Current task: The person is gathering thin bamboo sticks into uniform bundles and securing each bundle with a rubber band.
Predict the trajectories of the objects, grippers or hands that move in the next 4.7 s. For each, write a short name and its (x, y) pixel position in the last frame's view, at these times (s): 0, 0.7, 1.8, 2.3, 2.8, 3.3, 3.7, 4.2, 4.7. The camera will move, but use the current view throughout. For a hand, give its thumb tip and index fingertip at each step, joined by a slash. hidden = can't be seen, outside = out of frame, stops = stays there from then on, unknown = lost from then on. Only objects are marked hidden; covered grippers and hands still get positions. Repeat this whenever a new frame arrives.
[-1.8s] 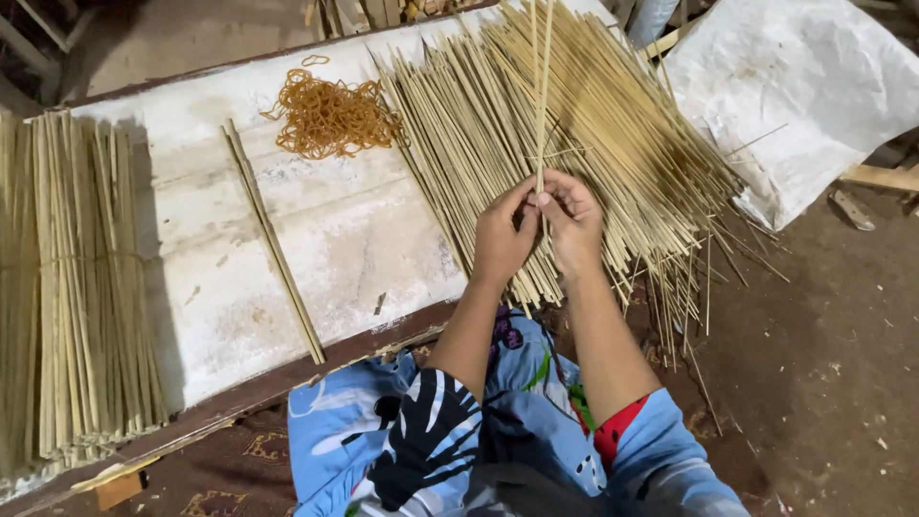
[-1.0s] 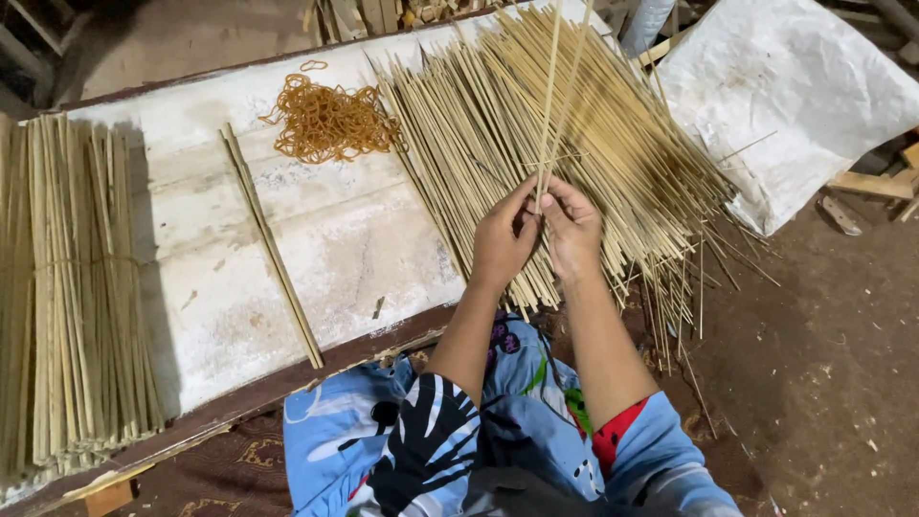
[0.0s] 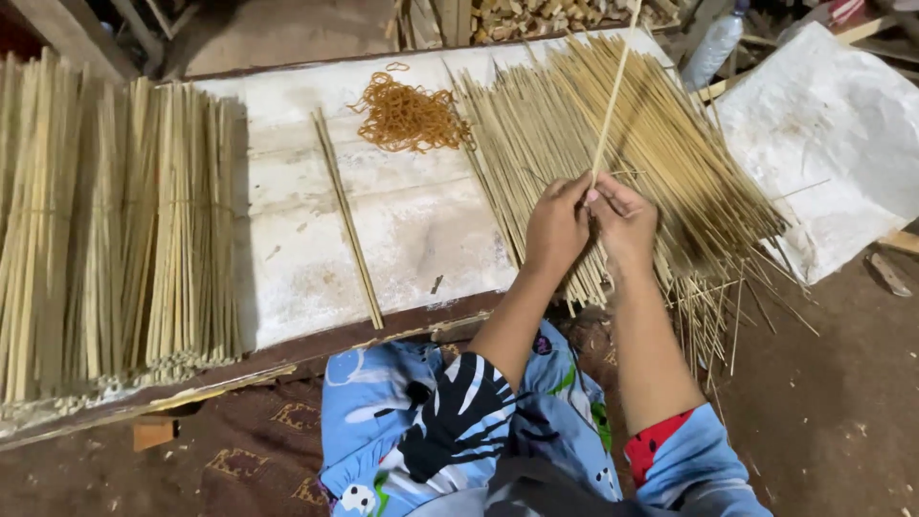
pair of thin bamboo sticks: (615, 98) (321, 148) (324, 198) hidden hidden hidden hidden hidden hidden
small loose bunch of bamboo sticks: (347, 218) hidden (329, 201) (328, 202) (328, 198) (321, 202) stops
left hand: (581, 213)/(590, 174) (370, 280)/(357, 247) (366, 289)/(350, 251) (389, 318)/(347, 252) (381, 308)/(348, 248) (424, 251)/(392, 216) (584, 224)/(586, 200) (588, 225)/(591, 212) (583, 227)/(589, 212)
right hand: (589, 194)/(600, 171) (378, 261)/(365, 222) (360, 265)/(347, 243) (357, 259)/(344, 238) (366, 265)/(340, 242) (404, 234)/(404, 202) (600, 209)/(609, 193) (606, 213)/(608, 213) (617, 204)/(621, 198)

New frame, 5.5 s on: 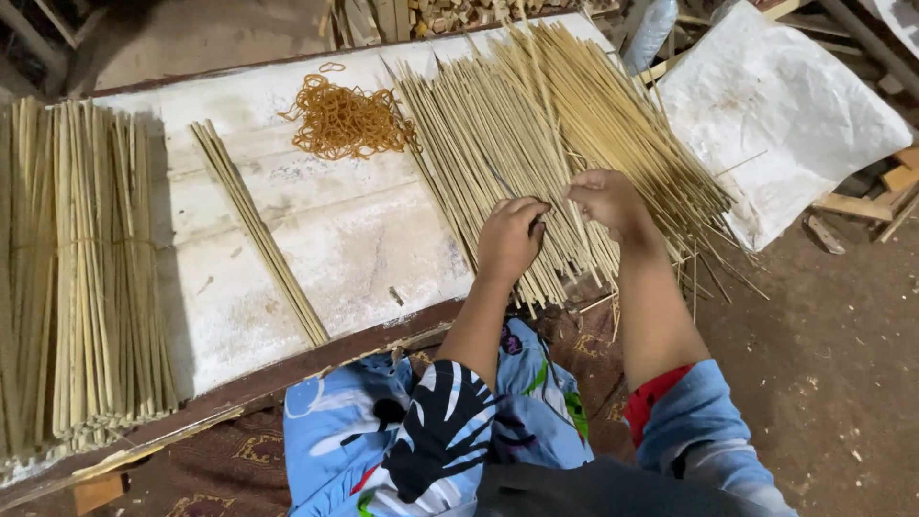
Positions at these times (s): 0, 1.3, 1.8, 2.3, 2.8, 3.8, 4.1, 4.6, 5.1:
pair of thin bamboo sticks: (556, 144) (431, 107) (391, 132) (483, 125) (532, 134) (538, 146) (536, 153) (513, 99) (280, 210)
left hand: (540, 226)/(545, 210) (446, 227)/(438, 189) (423, 251)/(413, 221) (486, 241)/(483, 205) (521, 248)/(522, 213) (505, 257)/(492, 228) (497, 253)/(487, 224) (321, 279)/(304, 254) (310, 302)/(286, 278)
right hand: (570, 192)/(572, 187) (447, 205)/(454, 164) (420, 237)/(422, 203) (484, 223)/(494, 191) (517, 221)/(533, 190) (541, 233)/(552, 205) (545, 230)/(555, 201) (529, 212)/(538, 181) (335, 289)/(329, 245)

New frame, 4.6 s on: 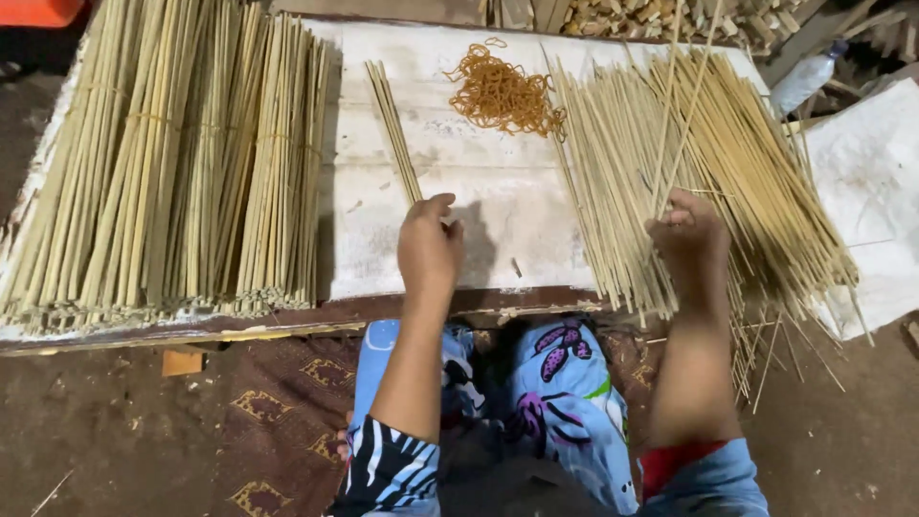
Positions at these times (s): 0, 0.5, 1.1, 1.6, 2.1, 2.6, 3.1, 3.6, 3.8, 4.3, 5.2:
pair of thin bamboo sticks: (678, 115) (430, 157) (421, 167) hidden hidden hidden hidden hidden hidden hidden hidden
left hand: (456, 228)/(450, 201) (434, 246)/(419, 218) (435, 244)/(435, 218) (435, 244)/(435, 221) (469, 294)/(441, 227) (468, 297)/(439, 226) (489, 289)/(450, 221) (651, 256)/(652, 221) (691, 259)/(685, 227) (685, 267)/(673, 232) (684, 267)/(686, 203)
right hand: (655, 226)/(672, 200) (454, 242)/(458, 202) (447, 242)/(440, 217) (449, 241)/(436, 219) (447, 245)/(439, 221) (448, 243)/(437, 221) (458, 234)/(453, 210) (676, 210)/(694, 188) (666, 254)/(674, 237) (670, 248)/(670, 243) (711, 206)/(713, 191)

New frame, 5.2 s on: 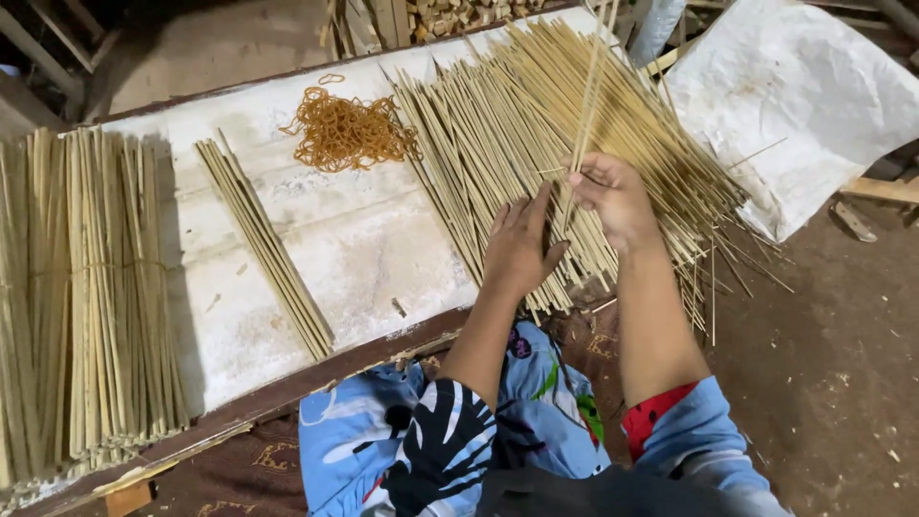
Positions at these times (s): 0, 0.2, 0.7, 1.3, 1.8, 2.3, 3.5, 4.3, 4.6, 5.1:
pair of thin bamboo sticks: (587, 112) (625, 109) (632, 107) (560, 107) (542, 109) (528, 115) (222, 256) (223, 265) stops
left hand: (564, 244)/(542, 181) (566, 241)/(541, 176) (566, 241)/(539, 182) (534, 225)/(536, 200) (531, 227)/(530, 198) (514, 224)/(517, 193) (288, 362)/(277, 335) (510, 252)/(508, 227) (544, 238)/(542, 217) (538, 233)/(541, 214)
right hand: (566, 176)/(564, 160) (564, 181)/(564, 163) (586, 156)/(581, 146) (543, 198)/(551, 178) (537, 208)/(542, 194) (520, 202)/(529, 181) (303, 325)/(283, 318) (551, 213)/(559, 189) (568, 231)/(569, 219) (560, 229)/(567, 219)

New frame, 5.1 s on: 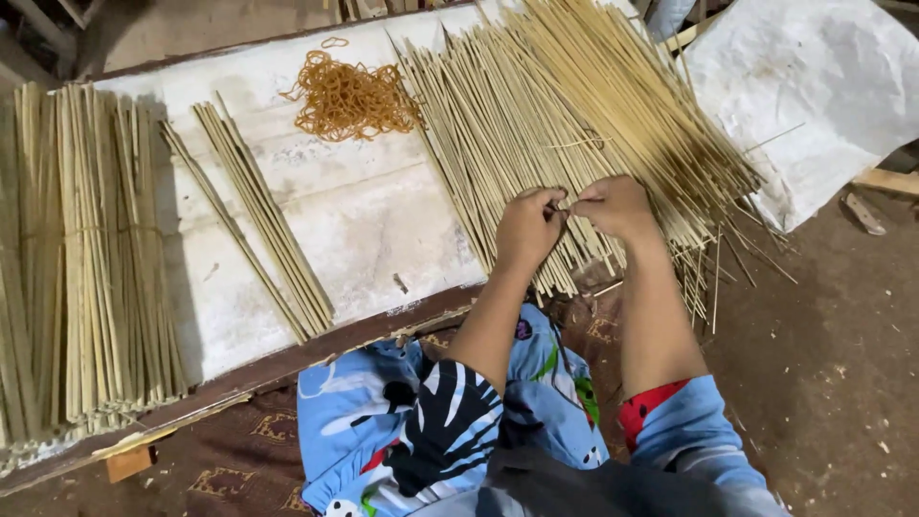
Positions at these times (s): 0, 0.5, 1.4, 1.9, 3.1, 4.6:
pair of thin bamboo sticks: hidden (573, 130) (580, 82) (587, 72) (220, 228) hidden
left hand: (558, 215)/(562, 195) (563, 208)/(560, 198) (537, 198)/(542, 186) (542, 200)/(547, 188) (300, 321)/(276, 295) (335, 330)/(281, 277)
right hand: (579, 211)/(586, 201) (587, 186)/(582, 180) (556, 188)/(563, 176) (548, 186)/(555, 174) (303, 301)/(275, 288) (329, 273)/(301, 257)

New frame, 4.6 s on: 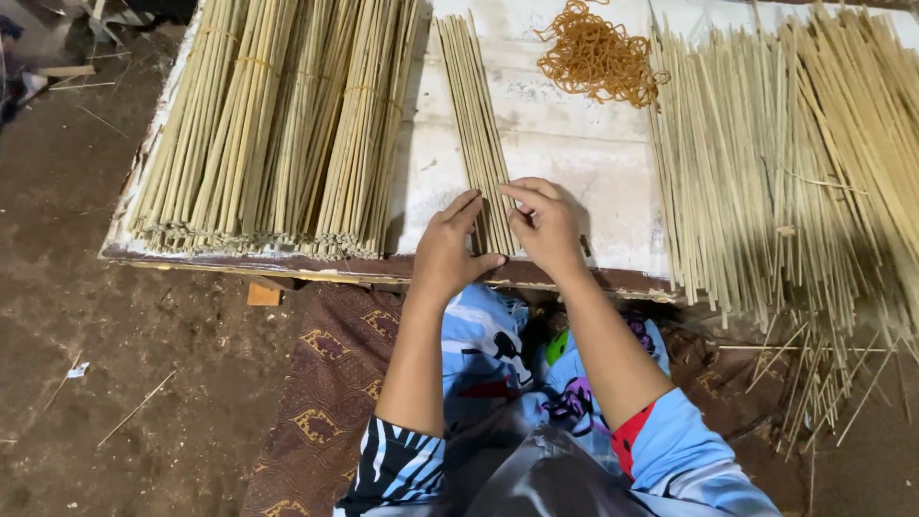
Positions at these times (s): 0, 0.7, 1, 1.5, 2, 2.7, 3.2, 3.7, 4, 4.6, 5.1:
pair of thin bamboo sticks: hidden hidden hidden hidden hidden outside (885, 126) (834, 78) (771, 67) (473, 122) (510, 125)
left hand: (501, 267)/(477, 200) (501, 264)/(476, 194) (499, 263)/(466, 188) (501, 265)/(468, 186) (679, 238)/(680, 200) (808, 265)/(808, 221) (789, 236)/(795, 240) (766, 220)/(779, 208) (718, 197)/(729, 168) (478, 232)/(467, 203) (489, 227)/(482, 202)
right hand: (512, 215)/(499, 190) (518, 215)/(489, 198) (518, 212)/(483, 194) (525, 202)/(503, 167) (754, 211)/(775, 189) (843, 226)/(842, 221) (825, 233)/(849, 213) (771, 223)/(793, 200) (712, 218)/(742, 177) (491, 230)/(484, 206) (506, 233)/(494, 211)

